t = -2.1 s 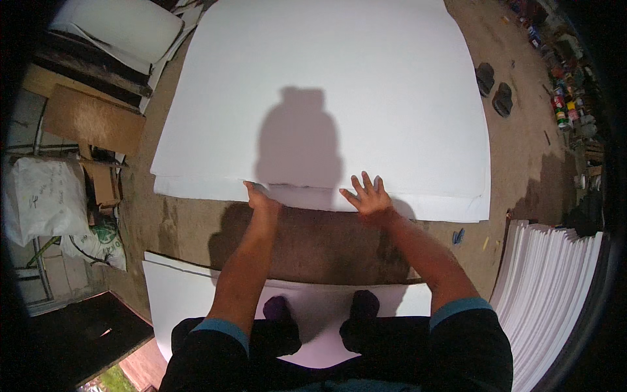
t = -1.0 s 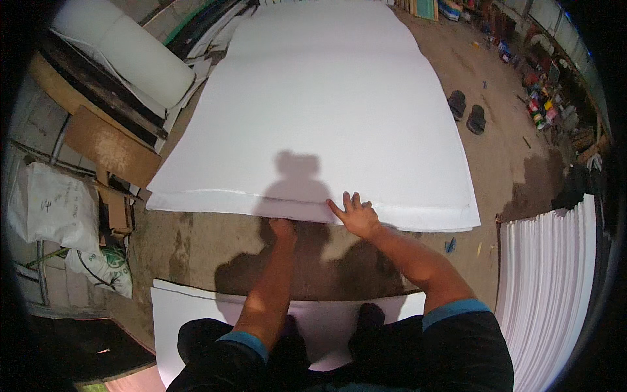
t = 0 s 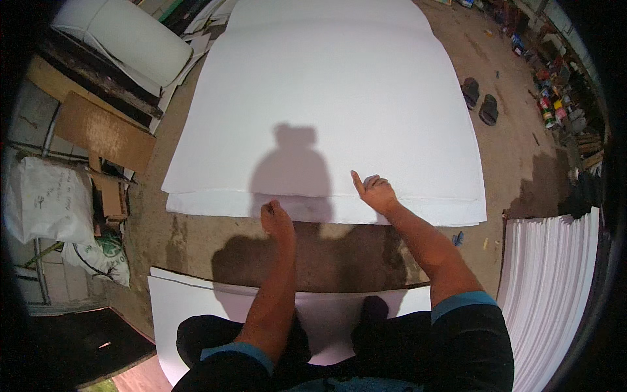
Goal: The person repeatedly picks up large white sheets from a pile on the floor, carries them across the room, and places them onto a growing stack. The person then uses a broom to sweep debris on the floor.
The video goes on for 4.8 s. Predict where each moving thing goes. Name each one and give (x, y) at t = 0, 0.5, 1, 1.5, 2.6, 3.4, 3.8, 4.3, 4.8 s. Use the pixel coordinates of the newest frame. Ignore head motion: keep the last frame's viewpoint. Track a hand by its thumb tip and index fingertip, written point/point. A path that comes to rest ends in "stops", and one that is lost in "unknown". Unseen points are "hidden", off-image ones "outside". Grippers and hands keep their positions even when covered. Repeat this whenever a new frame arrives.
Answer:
large white foam sheet: (325, 64) (323, 63) (331, 71) (323, 71) (254, 79) stops
large white foam sheet: (328, 341) (328, 341) (328, 341) (328, 341) (328, 341) (328, 341) (328, 341) (328, 341) outside
left hand: (274, 199)/(277, 206) (278, 195)/(273, 194) (281, 205)/(279, 208) (289, 216)/(283, 223) (193, 335)/(221, 350) (194, 299)/(213, 287) (270, 299)/(281, 276) (281, 285)/(296, 295) (279, 323)/(271, 338)
right hand: (367, 188)/(358, 173) (366, 198)/(356, 183) (371, 210)/(360, 194) (362, 219)/(364, 200) (229, 350)/(206, 333) (161, 258)/(169, 268) (242, 275)/(238, 278) (254, 288)/(255, 282) (223, 308)/(220, 316)

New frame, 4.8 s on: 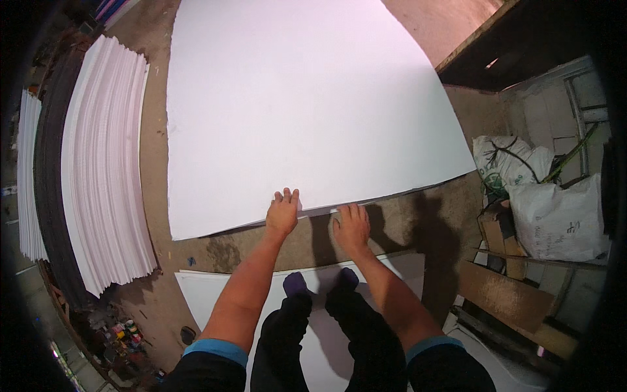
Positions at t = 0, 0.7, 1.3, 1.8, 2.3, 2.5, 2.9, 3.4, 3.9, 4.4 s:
large white foam sheet: (289, 64) outside outside outside outside outside outside outside outside outside
left hand: (290, 209)/(295, 190) (245, 288)/(248, 261) outside/(232, 391) outside outside outside outside outside stops
right hand: (336, 215)/(341, 203) (370, 260)/(361, 239) outside outside outside outside outside outside outside outside

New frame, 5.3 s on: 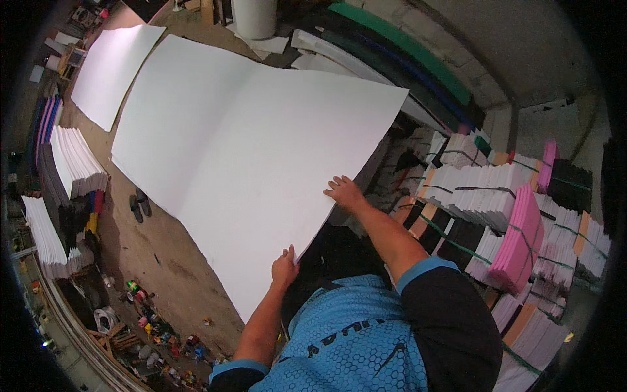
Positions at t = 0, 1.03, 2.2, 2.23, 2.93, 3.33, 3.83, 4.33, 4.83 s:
large white foam sheet: (227, 147) (238, 135) (219, 138) stops
left hand: (298, 265)/(290, 245) (328, 257)/(322, 246) (323, 234)/(316, 228) (322, 233)/(315, 227) (275, 220)/(271, 215) (241, 203)/(237, 199) (216, 160)/(214, 158) (170, 114)/(172, 117) (143, 101)/(145, 103)
right hand: (332, 195)/(327, 192) (356, 218)/(355, 213) (335, 206)/(335, 205) (334, 205)/(333, 204) (279, 196)/(278, 190) (238, 178)/(236, 171) (212, 144)/(210, 138) (177, 100)/(176, 98) (142, 79)/(141, 78)

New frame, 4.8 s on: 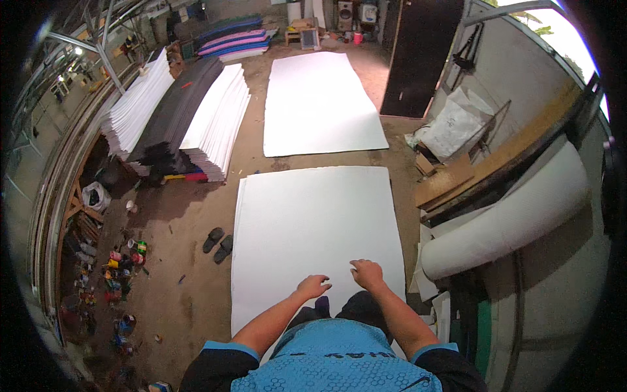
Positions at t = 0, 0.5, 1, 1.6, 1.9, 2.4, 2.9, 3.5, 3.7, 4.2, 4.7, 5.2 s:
large white foam sheet: (318, 98) (318, 98) (318, 98) (318, 98) (318, 98) (318, 98) (318, 98) (315, 104) (314, 92) (319, 55) (315, 65) (318, 90)
left hand: (332, 285)/(328, 279) (332, 229)/(328, 228) (326, 177)/(322, 179) (323, 147)/(320, 152) (321, 139)/(318, 143) (316, 157)/(311, 152) (314, 166)/(309, 161) (316, 143)/(317, 139) (316, 132)/(317, 130) (306, 83)/(309, 80) (290, 103)/(295, 102) (291, 145)/(296, 142)
right hand: (353, 272)/(353, 264) (345, 217)/(344, 212) (339, 167)/(338, 165) (341, 138)/(341, 137) (335, 137)/(335, 136) (327, 156)/(327, 152) (323, 162)/(321, 153) (326, 144)/(322, 141) (335, 133)/(331, 129) (344, 88)/(339, 82) (351, 106)/(346, 99) (358, 146)/(352, 142)

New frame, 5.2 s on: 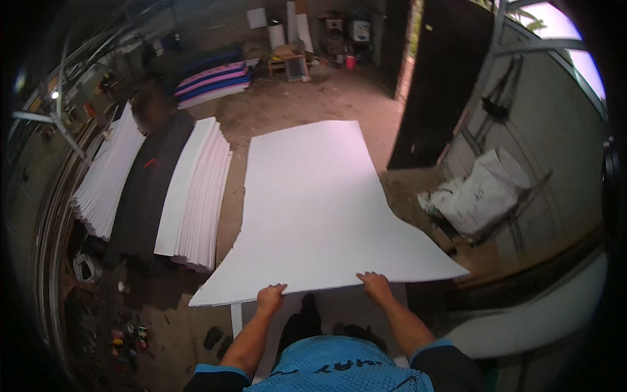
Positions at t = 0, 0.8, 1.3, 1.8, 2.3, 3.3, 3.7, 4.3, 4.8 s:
large white foam sheet: (313, 198) (333, 353) outside outside outside hidden hidden hidden hidden
left hand: (284, 293)/(290, 285) (283, 387)/(289, 378) outside outside outside outside outside unknown
right hand: (372, 283)/(364, 276) (370, 381)/(365, 371) outside outside outside outside outside unknown

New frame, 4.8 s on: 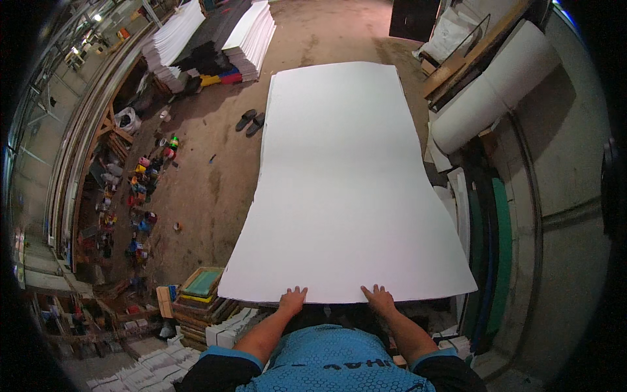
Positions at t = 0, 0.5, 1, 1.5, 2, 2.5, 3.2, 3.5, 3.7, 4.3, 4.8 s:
large white foam sheet: (341, 165) (338, 173) (340, 182) (342, 168) stops
left hand: (300, 299)/(305, 288) (294, 306)/(300, 294) (305, 312)/(304, 300) (321, 304)/(315, 296) (340, 283)/(333, 276) (351, 262)/(346, 255) (323, 235)/(323, 229) (314, 220)/(315, 215) (317, 215)/(317, 210) (337, 186)/(336, 183) (292, 144)/(291, 144)
right hand: (373, 300)/(363, 286) (368, 306)/(358, 293) (362, 313)/(358, 305) (364, 287)/(360, 283) (365, 285)/(359, 279) (369, 272)/(363, 264) (347, 242)/(344, 234) (339, 223)/(337, 214) (343, 220)/(341, 211) (353, 188)/(349, 180) (303, 137)/(298, 132)

